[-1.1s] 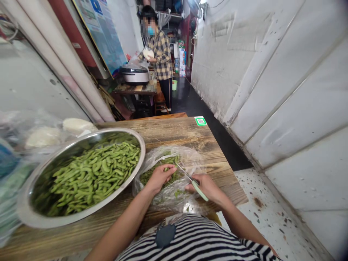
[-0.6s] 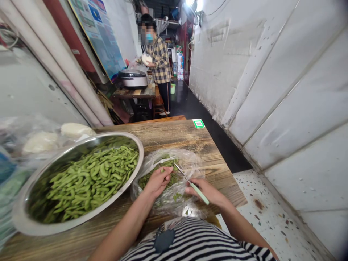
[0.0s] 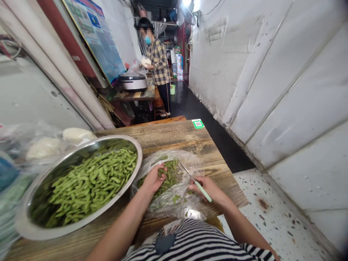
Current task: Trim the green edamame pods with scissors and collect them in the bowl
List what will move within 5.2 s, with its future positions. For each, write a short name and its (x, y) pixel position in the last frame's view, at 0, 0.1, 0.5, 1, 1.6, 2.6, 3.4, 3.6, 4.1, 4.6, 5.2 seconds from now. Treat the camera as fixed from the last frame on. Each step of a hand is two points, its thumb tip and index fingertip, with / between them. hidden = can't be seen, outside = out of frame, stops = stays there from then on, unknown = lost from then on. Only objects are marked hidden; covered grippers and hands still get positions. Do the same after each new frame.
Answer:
small handful of green edamame pods: (162, 172) (163, 171) (175, 164) (171, 168) (170, 169) (172, 173) (172, 174) (173, 172) (180, 165) (175, 169) (172, 174)
left hand: (167, 166)/(166, 167) (167, 164)/(168, 166) (177, 168)/(175, 168) (176, 166)/(174, 169) (175, 167)/(172, 171) (176, 169)/(171, 171) (176, 170)/(171, 174) (176, 167)/(171, 172) (181, 168)/(181, 168) (179, 168)/(179, 170) (177, 172)/(176, 174)
right hand: (188, 187)/(193, 189) (189, 188)/(194, 190) (191, 188)/(196, 191) (188, 189)/(194, 188) (185, 188)/(192, 192) (187, 188)/(189, 191) (185, 193)/(190, 193) (187, 189)/(193, 192) (193, 185)/(198, 189) (189, 188)/(195, 190) (185, 191)/(191, 192)

